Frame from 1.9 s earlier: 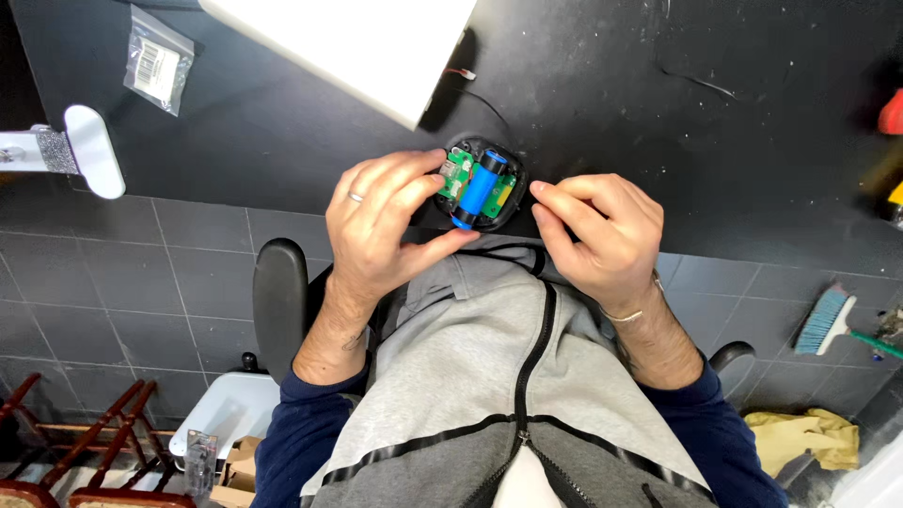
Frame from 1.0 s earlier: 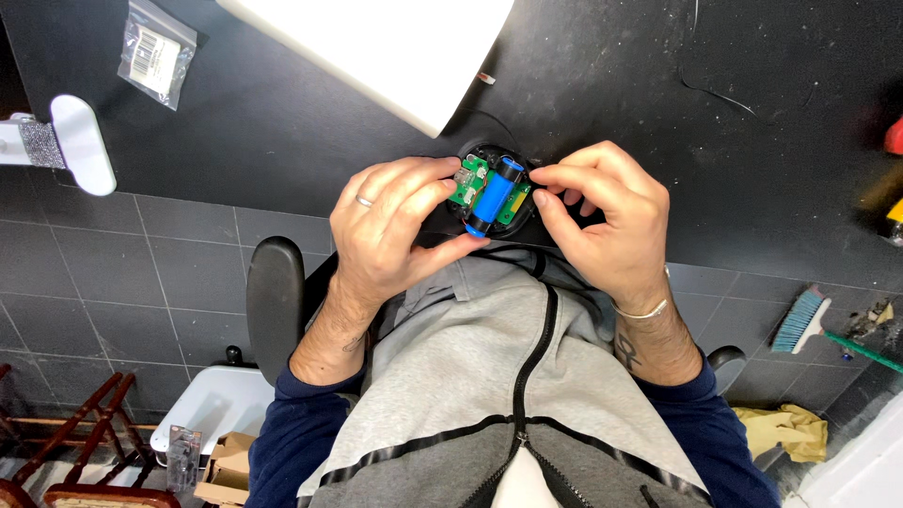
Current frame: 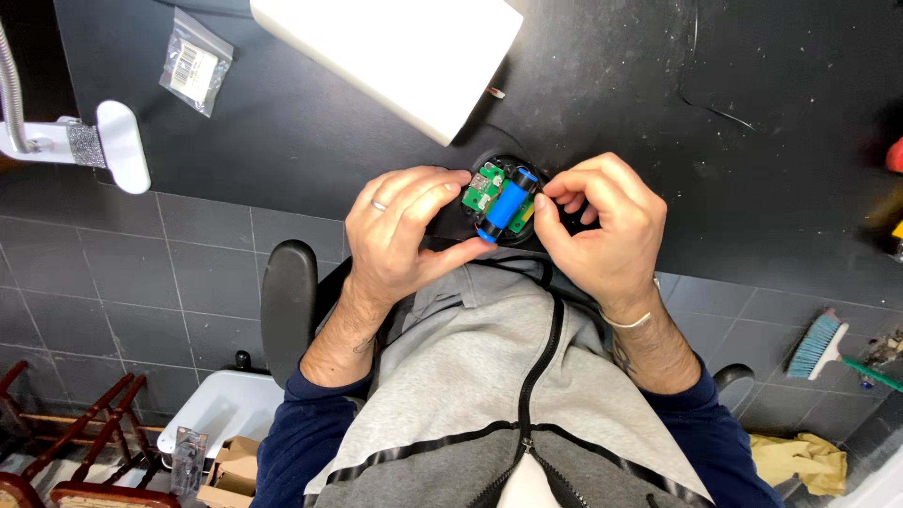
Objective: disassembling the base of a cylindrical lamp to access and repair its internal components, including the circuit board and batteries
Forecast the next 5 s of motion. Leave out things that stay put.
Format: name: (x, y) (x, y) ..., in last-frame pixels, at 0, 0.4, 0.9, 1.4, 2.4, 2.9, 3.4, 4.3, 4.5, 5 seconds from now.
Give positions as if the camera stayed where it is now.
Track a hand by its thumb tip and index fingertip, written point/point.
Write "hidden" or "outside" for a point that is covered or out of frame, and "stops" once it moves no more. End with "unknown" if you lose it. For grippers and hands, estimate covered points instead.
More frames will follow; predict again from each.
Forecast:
black lamp base with green circuit board and blue battery: (504, 200) (506, 199) (507, 196) (506, 196) (520, 198) (536, 200) (537, 192) stops
left hand: (496, 240)/(462, 185) (494, 237)/(462, 185) (494, 231)/(462, 184) (494, 231)/(464, 184) (496, 229)/(471, 185) (512, 238)/(509, 161) (523, 234)/(522, 143) (538, 245)/(523, 148) (539, 245)/(519, 141) (540, 239)/(520, 141)
right hand: (542, 189)/(546, 190) (540, 186)/(547, 192) (540, 185)/(548, 193) (540, 183)/(547, 188) (599, 211)/(608, 223) (636, 208)/(643, 223) (626, 210)/(631, 223) (629, 210)/(638, 222) (628, 211)/(637, 224) (630, 218)/(633, 234)

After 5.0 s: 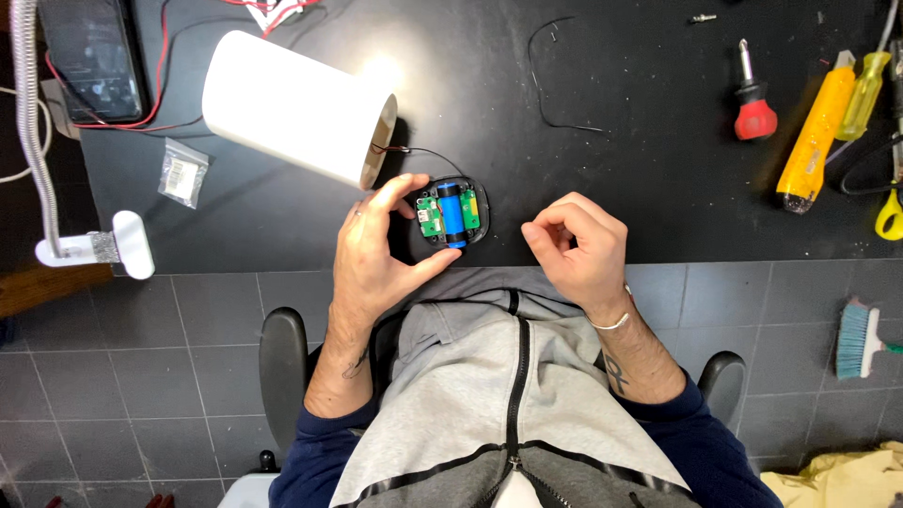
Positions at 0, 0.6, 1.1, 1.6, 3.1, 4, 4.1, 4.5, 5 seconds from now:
blue-handled screwdriver: hidden hidden hidden outside outside outside outside (531, 168) (470, 200)
left hand: (460, 251)/(413, 174) (446, 231)/(415, 193) (417, 219)/(410, 221) (428, 221)/(421, 213) (462, 249)/(414, 179) (464, 249)/(415, 173) (463, 250)/(421, 178) (485, 247)/(442, 176) (477, 236)/(460, 181)
right hand: (525, 218)/(535, 231) (520, 218)/(531, 230) (519, 216)/(531, 227) (544, 226)/(553, 242) (730, 105)/(752, 87) outside outside (556, 172)/(550, 143) (479, 207)/(520, 205)

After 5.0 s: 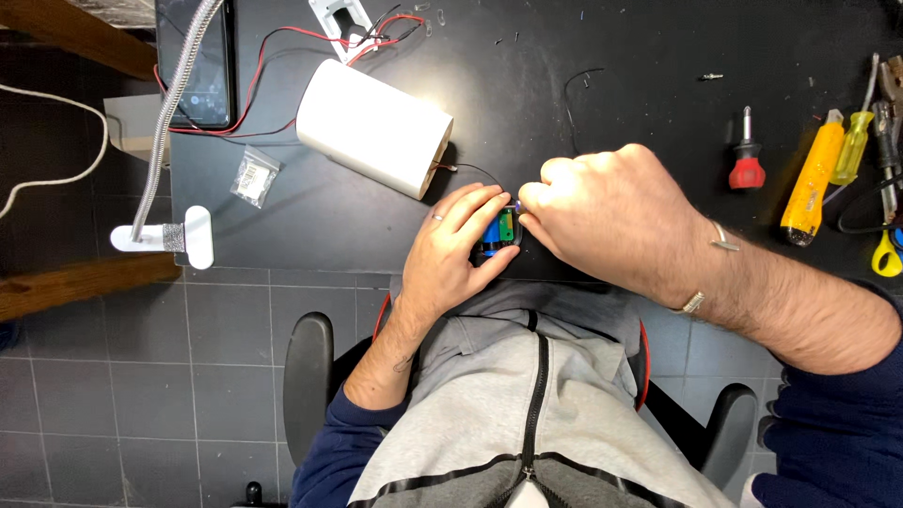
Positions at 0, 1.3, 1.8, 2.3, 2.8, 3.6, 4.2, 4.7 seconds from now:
black lamp base with green circuit board and blue battery: (497, 231) (497, 233) (497, 230) (496, 233) (493, 233) (487, 237) (483, 247) hidden
left hand: (516, 245)/(506, 195) (518, 243)/(509, 196) (519, 241)/(508, 195) (519, 242)/(507, 196) (515, 241)/(500, 197) (512, 239)/(501, 211) stops
right hand: (523, 216)/(560, 216) (543, 202)/(555, 224) (525, 203)/(559, 219) (522, 194)/(542, 210) (509, 198)/(519, 206) (485, 236)/(516, 213) (497, 198)/(503, 219) (487, 205)/(491, 222)

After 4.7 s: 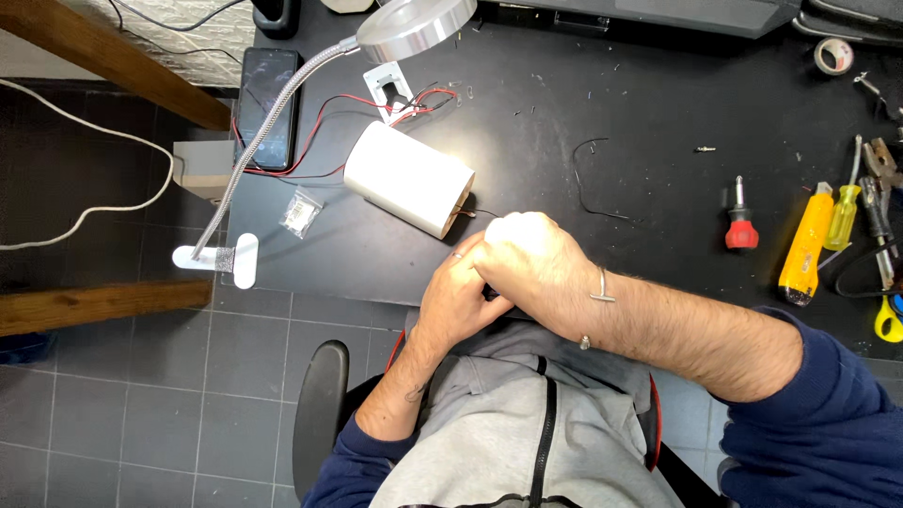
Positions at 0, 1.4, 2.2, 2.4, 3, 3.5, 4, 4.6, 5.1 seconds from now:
blue-handled screwdriver: hidden hidden hidden hidden hidden hidden (586, 187) (631, 104) (662, 109)
left hand: (521, 284)/(509, 254) (520, 287)/(511, 258) (497, 294)/(492, 275) (499, 293)/(491, 276) (510, 288)/(502, 260) (532, 283)/(510, 246) (526, 283)/(514, 233) stops
right hand: (499, 249)/(502, 264) (514, 252)/(517, 269) (504, 246)/(501, 261) (500, 247)/(505, 263) (514, 249)/(508, 258) (540, 247)/(540, 256) (624, 192)/(617, 200) (639, 108)/(652, 119) (672, 114)/(676, 121)

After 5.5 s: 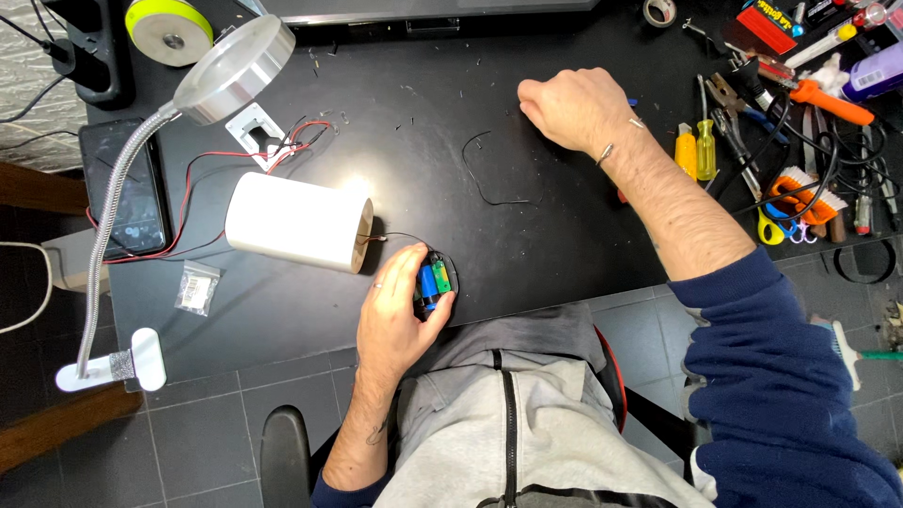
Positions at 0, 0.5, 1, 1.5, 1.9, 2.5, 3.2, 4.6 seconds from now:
blue-handled screwdriver: (629, 103) (551, 117) (476, 130) (466, 105) (407, 90) (485, 62) (454, 62) hidden
right hand: (529, 99)/(544, 109) (508, 146)/(508, 152) (487, 142)/(502, 158) (485, 128)/(496, 130) (423, 106)/(427, 119) (506, 52)/(492, 58) (469, 65)/(473, 72) (451, 77)/(439, 77)

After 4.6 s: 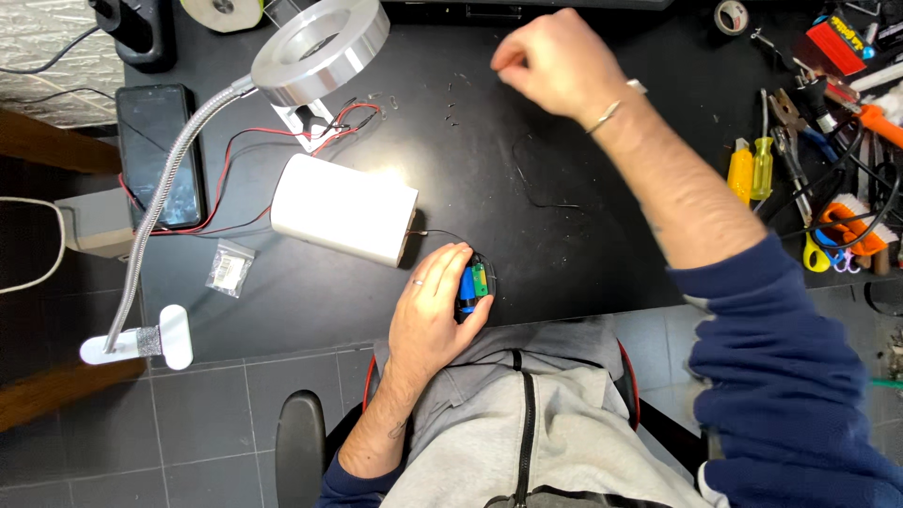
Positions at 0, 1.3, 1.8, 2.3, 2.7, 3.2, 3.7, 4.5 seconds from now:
blue-handled screwdriver: hidden hidden (590, 172) (609, 112) (621, 96) (598, 99) (485, 81) hidden
loose piece of thin black wire: (529, 195) (529, 195) (540, 121) hidden hidden hidden (638, 106) (638, 106)
right hand: (509, 68)/(496, 67) (528, 64)/(507, 57) (531, 182)/(541, 182) (572, 100)/(566, 95) (577, 81)/(558, 44) (515, 78)/(507, 84) (495, 84)/(504, 101) (496, 441)/(504, 449)

